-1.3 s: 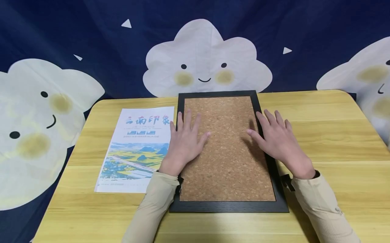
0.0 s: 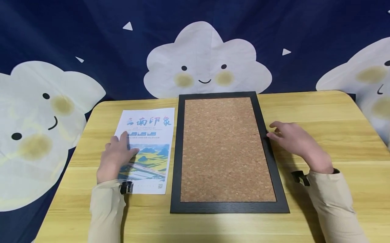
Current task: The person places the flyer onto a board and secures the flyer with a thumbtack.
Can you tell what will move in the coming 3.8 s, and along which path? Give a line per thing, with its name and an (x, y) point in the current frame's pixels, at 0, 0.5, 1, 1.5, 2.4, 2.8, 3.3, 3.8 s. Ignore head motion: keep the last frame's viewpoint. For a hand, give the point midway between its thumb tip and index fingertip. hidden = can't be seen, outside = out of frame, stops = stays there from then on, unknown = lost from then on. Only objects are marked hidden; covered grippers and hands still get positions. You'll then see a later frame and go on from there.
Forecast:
printed landscape flyer: (138, 149) (138, 149) (143, 148) (147, 143) (146, 134) (144, 125) (137, 121) (149, 106)
small thumbtack: hidden (290, 147) (289, 148) (286, 146) (285, 146) (284, 142) (282, 137) (281, 135)
left hand: (129, 141) (126, 142) (114, 138) (116, 128) (117, 120) (106, 118) (93, 118) (99, 107)
right hand: (269, 131) (283, 139) (290, 149) (287, 148) (285, 146) (285, 141) (282, 137) (281, 134)

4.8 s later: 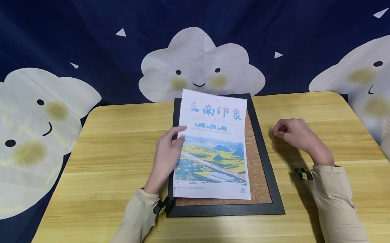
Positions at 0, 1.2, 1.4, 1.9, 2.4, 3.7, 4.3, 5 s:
printed landscape flyer: (212, 142) (223, 149) stops
small thumbtack: (274, 133) (274, 132) (274, 132) (260, 126) (235, 115) (214, 116) stops
left hand: (183, 131) (191, 147) (190, 149) (189, 150) (189, 149) (198, 156) stops
right hand: (274, 133) (276, 133) (275, 133) (262, 125) (237, 115) (214, 115) stops

